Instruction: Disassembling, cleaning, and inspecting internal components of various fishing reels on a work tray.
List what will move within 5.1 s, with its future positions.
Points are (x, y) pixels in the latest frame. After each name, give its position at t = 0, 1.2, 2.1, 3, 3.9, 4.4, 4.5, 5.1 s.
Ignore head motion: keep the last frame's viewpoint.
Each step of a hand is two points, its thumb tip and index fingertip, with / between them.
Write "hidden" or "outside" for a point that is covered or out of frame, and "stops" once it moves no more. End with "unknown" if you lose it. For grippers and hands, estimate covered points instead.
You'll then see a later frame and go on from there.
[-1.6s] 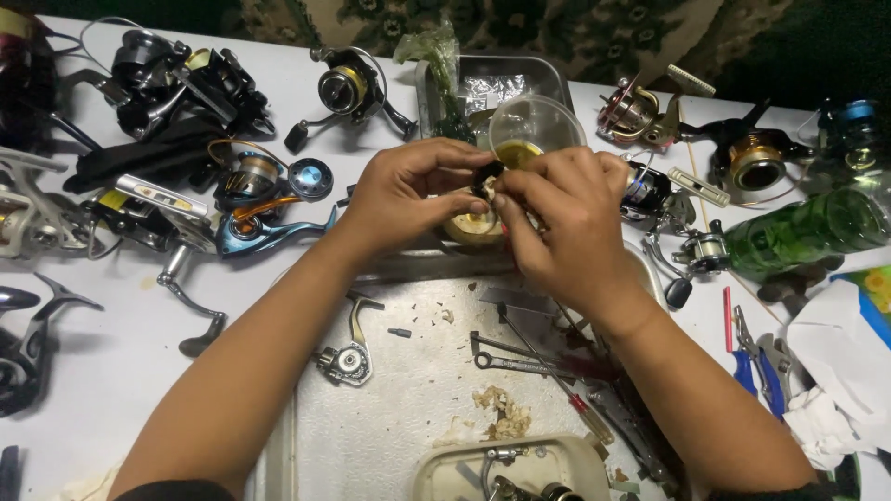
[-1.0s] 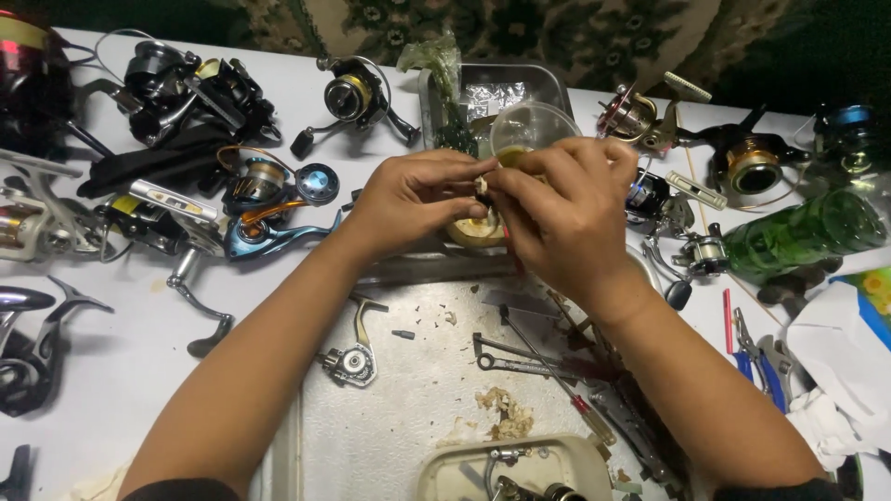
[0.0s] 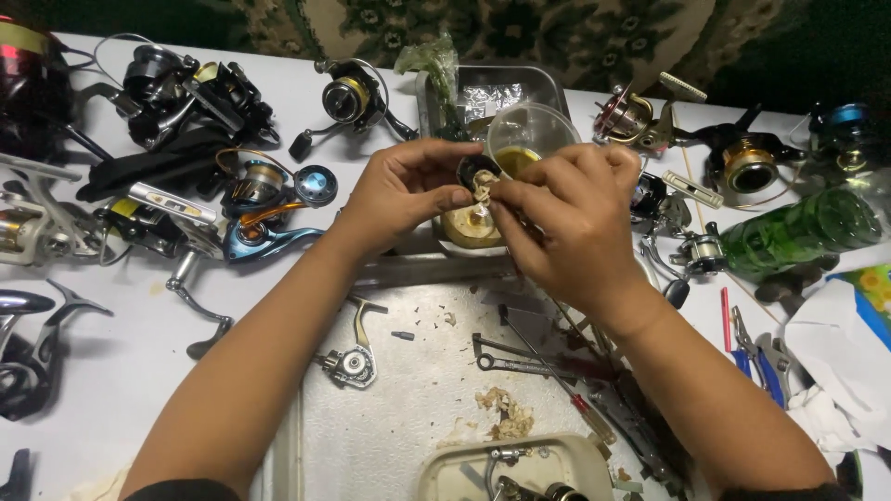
small round metal reel cover: (477, 173) (457, 148) (474, 165) (475, 172) (484, 194) stops
crumpled stained tissue: (484, 182) (502, 153) (505, 149) (511, 166) (510, 183) (503, 182) (499, 183) (580, 177)
left hand: (473, 199)/(475, 145) (436, 156)/(440, 133) (465, 179)/(477, 134) (463, 180)/(480, 141) (489, 221)/(487, 161) stops
right hand: (495, 193)/(494, 193) (516, 167)/(516, 164) (498, 158)/(499, 149) (521, 179)/(524, 177) (509, 191)/(514, 183) (510, 186)/(509, 181) (510, 185)/(505, 182) (547, 183)/(550, 171)

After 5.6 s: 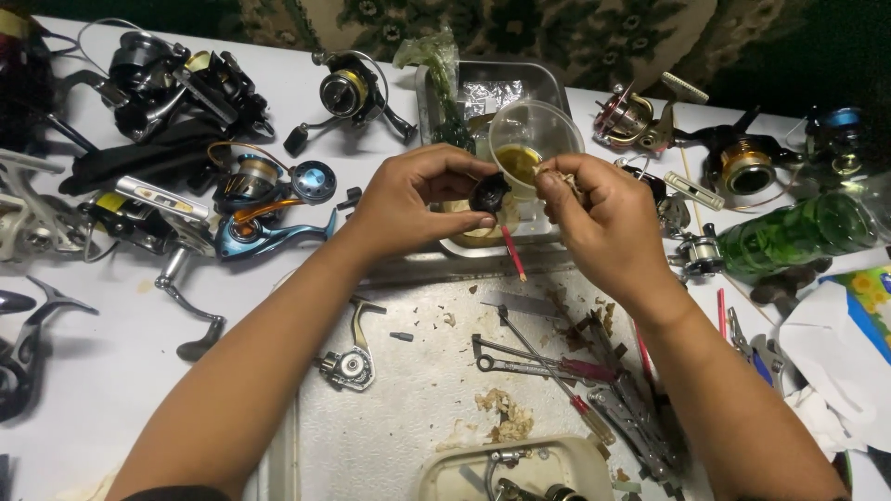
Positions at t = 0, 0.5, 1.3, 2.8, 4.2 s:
crumpled stained tissue: (564, 184) (561, 187) hidden hidden (548, 192)
left hand: (491, 225)/(491, 169) (487, 223)/(487, 169) (487, 223)/(487, 169) (495, 220)/(496, 186) (490, 220)/(496, 158)
right hand: (540, 181)/(533, 177) (542, 182)/(530, 170) (495, 192)/(491, 182) (497, 195)/(495, 198) (534, 196)/(539, 181)

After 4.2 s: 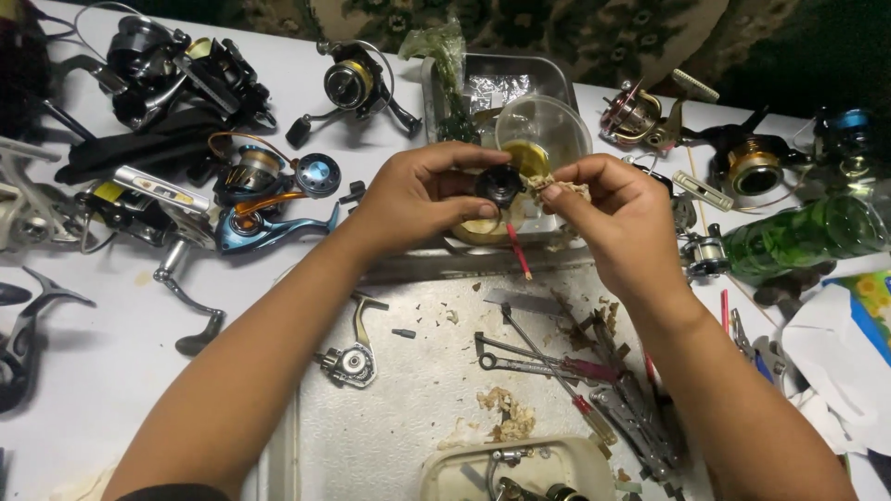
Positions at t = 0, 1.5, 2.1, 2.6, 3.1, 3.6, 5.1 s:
small round metal reel cover: (498, 184) (497, 187) (484, 171) (469, 157) (460, 144) (460, 145) (452, 140)
crumpled stained tissue: (557, 189) (565, 208) (601, 264) (568, 321) stops
small grease-stained plastic cup: (483, 221) (483, 221) (483, 221) (483, 221) (478, 204) (480, 204) (498, 201)
red-handled small brush: (518, 249) (518, 249) (518, 249) (518, 249) (503, 250) (496, 250) (483, 247)
left hand: (496, 217)/(504, 153) (496, 216)/(500, 159) (488, 203)/(486, 145) (478, 186)/(469, 129) (467, 170)/(457, 116) (469, 171)/(458, 122) (458, 158)/(452, 117)
right hand: (542, 193)/(547, 178) (535, 204)/(524, 193) (572, 262)/(569, 258) (532, 221)/(548, 226) (526, 205)/(535, 213) (524, 207)/(531, 217) (538, 197)/(551, 217)

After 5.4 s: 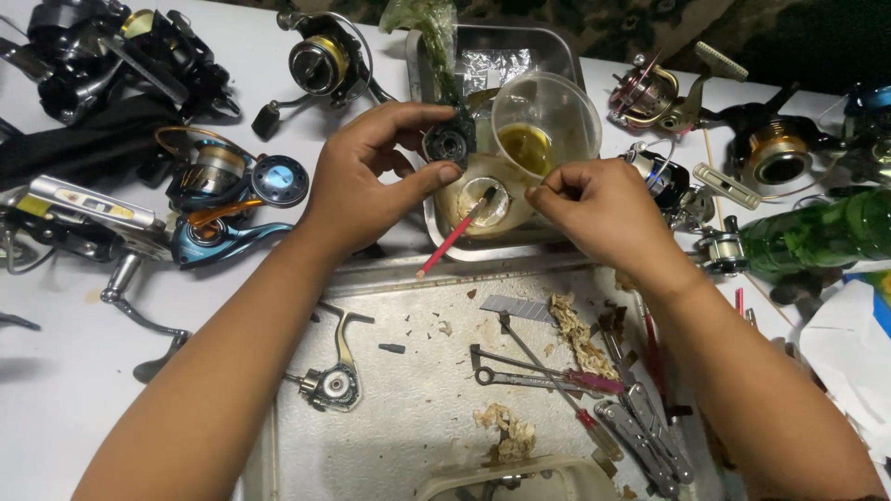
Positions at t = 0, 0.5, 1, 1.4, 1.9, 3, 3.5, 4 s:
small round metal reel cover: (445, 145) (461, 169) (461, 165) (455, 156) (454, 155) (559, 436) (524, 467) (521, 457)
left hand: (455, 170)/(449, 114) (467, 196)/(472, 145) (466, 199)/(471, 137) (463, 190)/(458, 127) (462, 189)/(457, 125) (550, 485)/(575, 394) outside/(539, 412) (513, 499)/(534, 402)
right hand: (529, 191)/(536, 216) (521, 196)/(547, 222) (508, 241)/(500, 236) (514, 241)/(504, 235) (486, 269)/(491, 248) (567, 477)/(588, 417) outside/(551, 449) (528, 487)/(549, 439)

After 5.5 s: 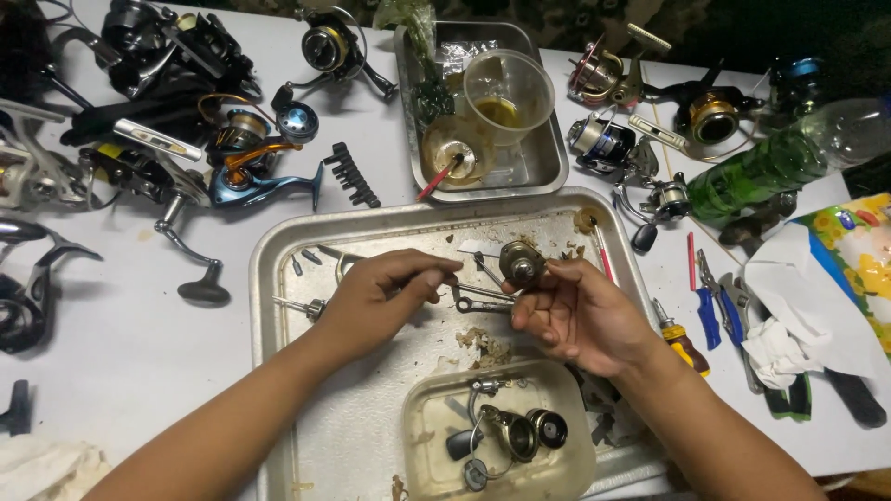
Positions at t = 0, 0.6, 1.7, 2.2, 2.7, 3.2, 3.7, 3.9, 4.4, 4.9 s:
small round metal reel cover: (522, 263) (455, 288) (800, 282) (714, 250) (566, 218) (525, 237) (506, 256) stops
crumpled stained tissue: (568, 253) (568, 253) (545, 268) (547, 273) (515, 252) (490, 236) (479, 257) (479, 264) (477, 258) (473, 260)
left hand: (439, 279)/(456, 268) (448, 323)/(467, 245) (532, 272)/(548, 239) (544, 264)/(527, 256) (503, 260)/(511, 256) (483, 236)/(492, 215) (492, 255)/(504, 228) (488, 244)/(494, 226) stops
right hand: (555, 258)/(530, 291) (490, 277)/(447, 309) (839, 310)/(751, 291) (747, 271)/(682, 264) (604, 227)/(545, 230) (555, 239)/(511, 257) (527, 244)/(509, 287) (512, 256)/(507, 292) (527, 250)/(510, 274) (527, 254)/(521, 229)

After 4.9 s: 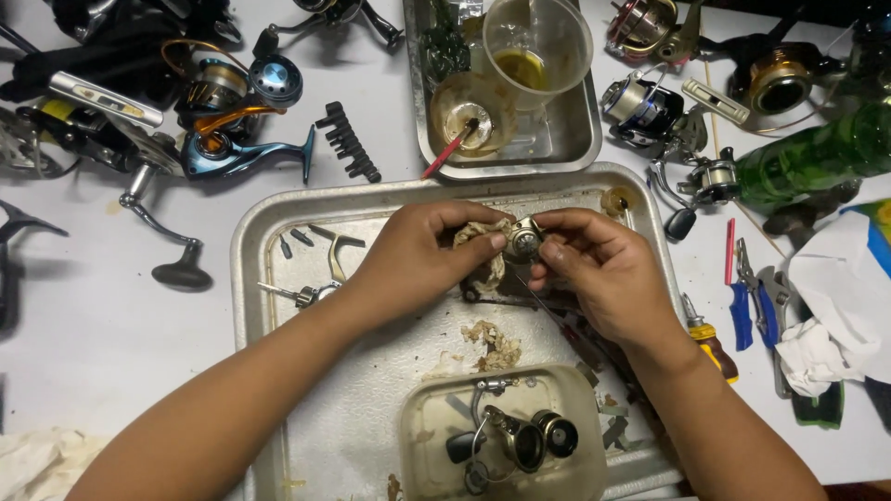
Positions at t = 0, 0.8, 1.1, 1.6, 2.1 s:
small round metal reel cover: (523, 242) (525, 255) (527, 260) (522, 263) (514, 271)
crumpled stained tissue: (483, 250) (490, 257) (470, 212) (494, 244) hidden
left hand: (502, 238)/(506, 216) (502, 247)/(508, 232) (482, 217)/(499, 193) (494, 250)/(515, 230) (498, 268)/(522, 243)
right hand: (546, 247)/(541, 216) (551, 255)/(547, 218) (552, 255)/(542, 230) (547, 261)/(540, 242) (538, 272)/(543, 228)

